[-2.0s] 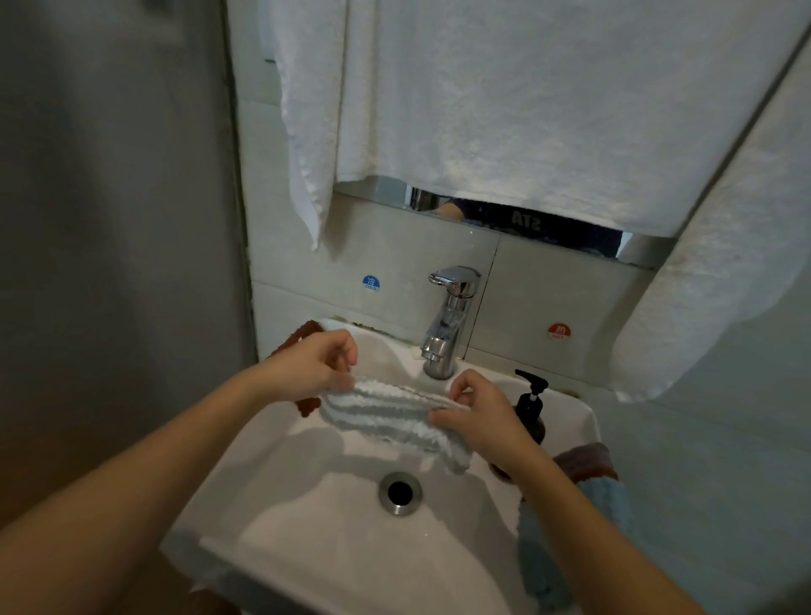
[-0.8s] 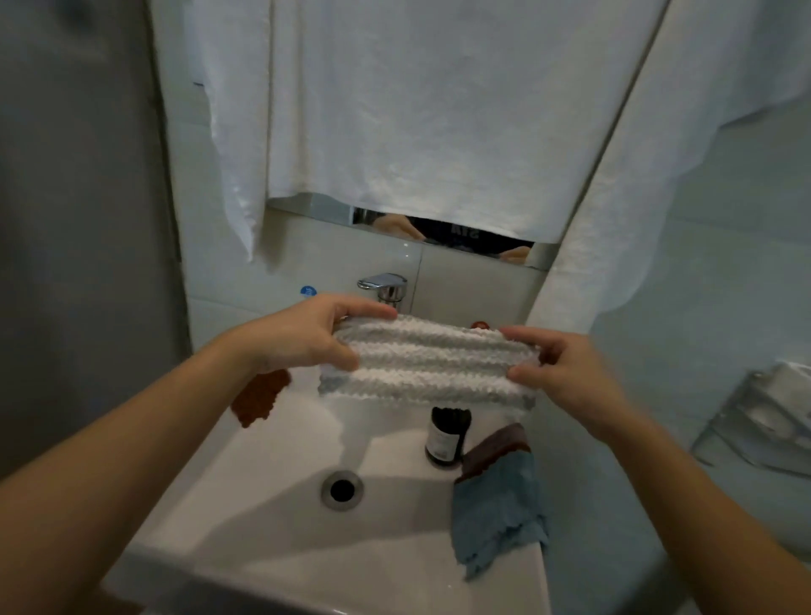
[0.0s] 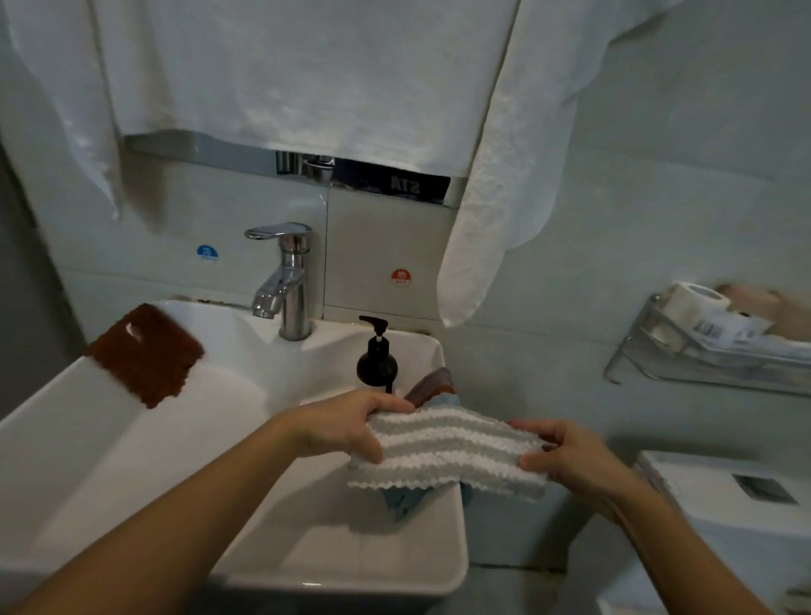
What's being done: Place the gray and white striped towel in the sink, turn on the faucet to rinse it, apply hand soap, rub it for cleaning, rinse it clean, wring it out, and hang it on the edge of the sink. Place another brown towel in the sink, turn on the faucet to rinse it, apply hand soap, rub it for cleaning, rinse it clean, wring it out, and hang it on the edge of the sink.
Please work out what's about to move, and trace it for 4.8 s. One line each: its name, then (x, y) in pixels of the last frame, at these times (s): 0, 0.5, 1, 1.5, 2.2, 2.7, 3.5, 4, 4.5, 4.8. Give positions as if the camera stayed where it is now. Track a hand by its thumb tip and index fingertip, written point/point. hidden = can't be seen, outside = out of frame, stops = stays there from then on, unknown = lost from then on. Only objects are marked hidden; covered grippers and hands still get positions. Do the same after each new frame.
gray and white striped towel: (446, 451) (436, 454) (436, 454) (435, 455) (462, 447) stops
brown towel: (147, 351) (147, 351) (147, 351) (147, 351) (139, 354) (137, 348) (118, 353) (196, 451) (242, 465) (243, 468)
left hand: (379, 461)/(416, 413) (420, 460)/(421, 410) (437, 466)/(429, 416) (432, 483)/(426, 412) (166, 333)/(154, 312) (114, 337)/(124, 295) (101, 329)/(105, 314) (153, 438)/(178, 412) (207, 453)/(227, 420) (191, 481)/(231, 421)
right hand: (519, 472)/(508, 430) (468, 458)/(476, 420) (469, 457)/(472, 432) (461, 466)/(447, 448) (226, 395)/(251, 365) (168, 358)/(187, 349) (194, 336)/(196, 336) (279, 405)/(274, 404) (283, 466)/(301, 437) (290, 483)/(304, 428)

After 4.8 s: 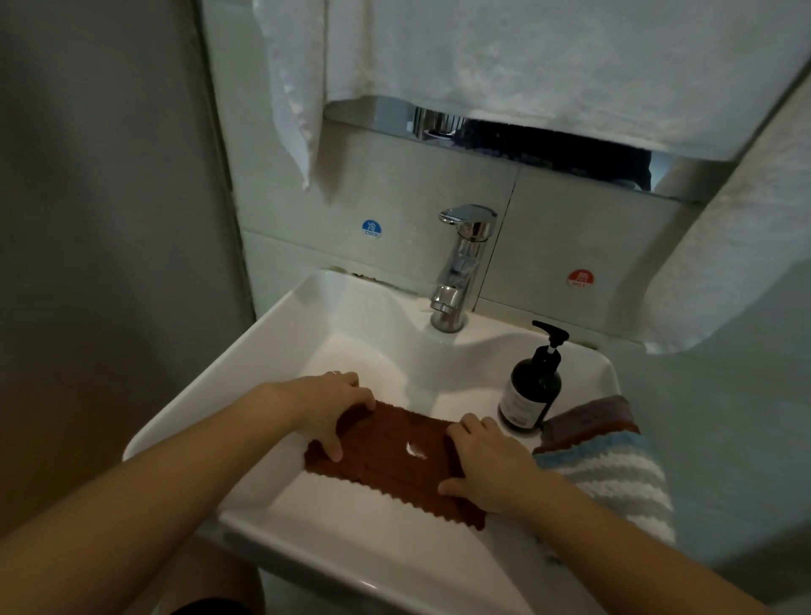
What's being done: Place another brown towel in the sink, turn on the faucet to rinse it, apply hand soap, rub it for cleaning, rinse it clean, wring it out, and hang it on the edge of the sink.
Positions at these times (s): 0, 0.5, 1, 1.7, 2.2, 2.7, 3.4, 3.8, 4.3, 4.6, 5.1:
brown towel: (393, 459) (393, 459) (395, 454) (396, 453) (397, 452) (383, 457) (396, 482) (395, 444) (370, 468) (418, 480) (401, 445)
left hand: (341, 455)/(376, 403) (339, 459)/(376, 402) (427, 276)/(442, 238) (444, 258)/(466, 213) (395, 316)/(423, 293) (341, 455)/(368, 406) (354, 484)/(374, 431) (360, 443)/(377, 394) (321, 463)/(358, 409) (368, 479)/(394, 427) (359, 440)/(385, 389)
right hand: (432, 483)/(445, 427) (438, 487)/(452, 426) (442, 487)/(454, 428) (442, 486)/(452, 430) (437, 481)/(452, 435) (417, 473)/(437, 428) (439, 501)/(453, 447) (428, 463)/(452, 424) (412, 492)/(432, 443) (462, 503)/(477, 454) (435, 466)/(461, 430)

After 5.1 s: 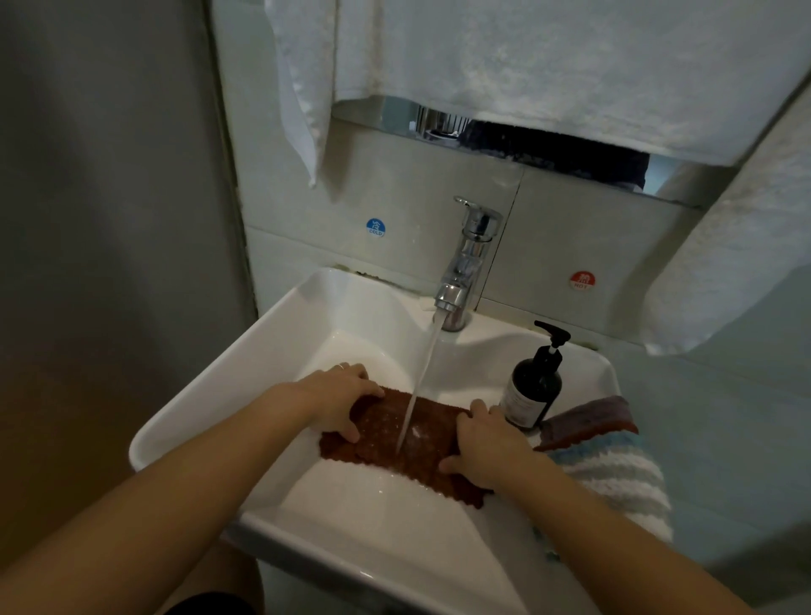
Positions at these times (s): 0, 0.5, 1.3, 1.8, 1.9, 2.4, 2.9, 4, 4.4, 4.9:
brown towel: (403, 441) (379, 477) (385, 471) (386, 471) (387, 472) (393, 476) (391, 477) (386, 470) stops
black pump soap bottle: (532, 387) (532, 387) (532, 387) (532, 387) (532, 387) (536, 374) (533, 378) (474, 468) (469, 482) (460, 481)
left hand: (361, 436)/(386, 387) (322, 471)/(361, 415) (412, 277)/(452, 191) (397, 294)/(444, 211) (383, 318)/(429, 243) (351, 459)/(367, 430) (346, 462)/(368, 427) (343, 467)/(370, 422) stops
right hand: (436, 463)/(461, 428) (423, 499)/(441, 445) (427, 501)/(442, 436) (429, 498)/(443, 436) (431, 472)/(446, 420) (514, 376)/(558, 317) (511, 384)/(555, 316) (444, 479)/(445, 376) (436, 493)/(419, 413) (428, 483)/(414, 391)

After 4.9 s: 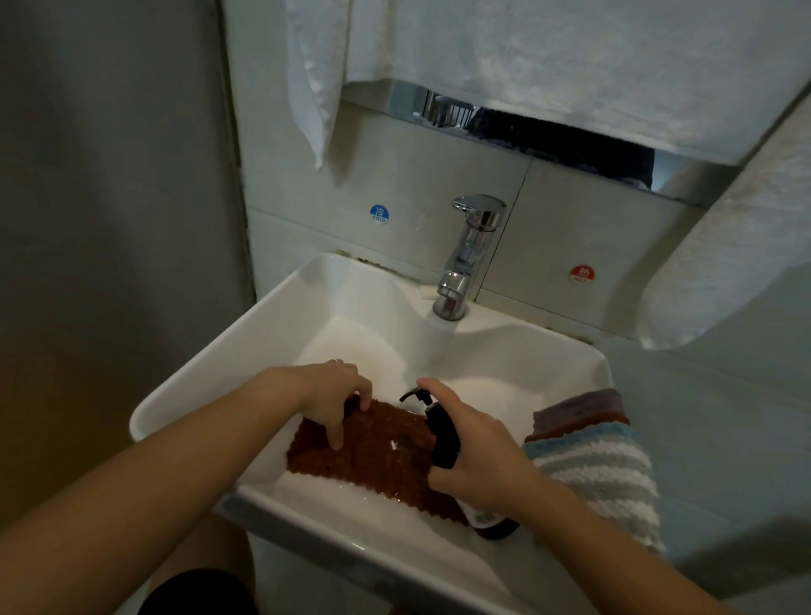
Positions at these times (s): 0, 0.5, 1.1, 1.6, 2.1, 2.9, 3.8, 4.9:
brown towel: (379, 453) (380, 455) (387, 456) (388, 454) (383, 454) (427, 366) (411, 370) (434, 349)
black pump soap bottle: (456, 464) (478, 468) (523, 375) stops
left hand: (342, 447)/(369, 405) (342, 447)/(368, 405) (343, 448)/(368, 406) (347, 444)/(369, 402) (329, 451)/(361, 392) (413, 315)/(422, 352) (404, 296)/(415, 333) (427, 305)/(431, 319)
right hand: (425, 466)/(413, 376) (436, 421)/(443, 358) (525, 353)/(558, 311) (525, 370)/(558, 362) (425, 456)/(452, 436) (448, 336)/(432, 341) (425, 335)/(406, 352) (457, 302)/(440, 312)

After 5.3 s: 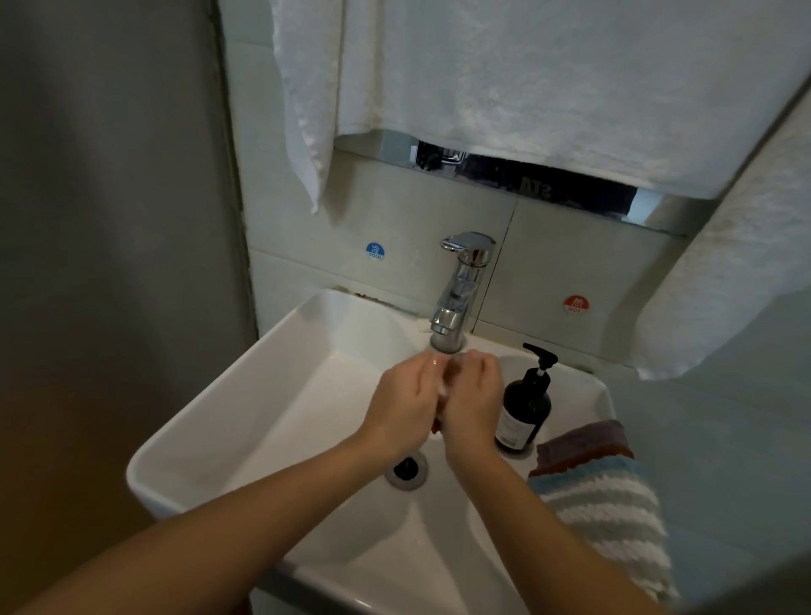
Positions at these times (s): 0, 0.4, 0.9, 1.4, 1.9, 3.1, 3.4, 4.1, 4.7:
brown towel: (441, 401) (433, 404) (430, 397) (430, 406) (422, 397) (437, 394) (448, 408) (446, 403) (414, 429)
left hand: (436, 354)/(442, 389) (432, 351)/(430, 374) (424, 345)/(433, 382) (420, 349)/(428, 384) (412, 332)/(421, 366) (429, 343)/(433, 348) (447, 345)/(449, 350) (443, 346)/(449, 355) (404, 378)/(421, 361)
right hand: (466, 354)/(449, 364) (451, 363)/(436, 371) (452, 352)/(434, 367) (438, 365)/(424, 377) (441, 352)/(425, 374) (445, 354)/(428, 372) (461, 350)/(446, 366) (465, 348)/(448, 364) (411, 393)/(407, 373)

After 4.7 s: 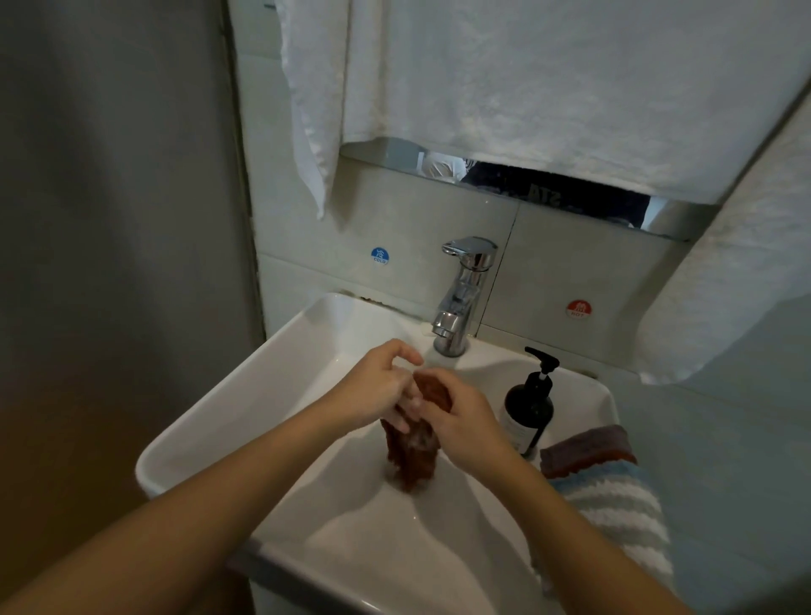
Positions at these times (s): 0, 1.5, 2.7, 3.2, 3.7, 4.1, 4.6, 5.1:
brown towel: (416, 431) (438, 401) (425, 404) (430, 417) (420, 406) (425, 402) (438, 371) (428, 425)
left hand: (406, 380)/(423, 363) (426, 338)/(441, 366) (414, 344)/(425, 362) (429, 363)/(432, 382) (396, 389)/(422, 361) (400, 406)/(397, 392) (442, 371)/(441, 399) (420, 367)/(426, 393)
right hand: (413, 395)/(409, 375) (453, 345)/(437, 358) (435, 366)/(429, 379) (442, 366)/(433, 382) (427, 386)/(416, 374) (468, 365)/(458, 373) (427, 376)/(429, 393) (432, 383)/(423, 392)

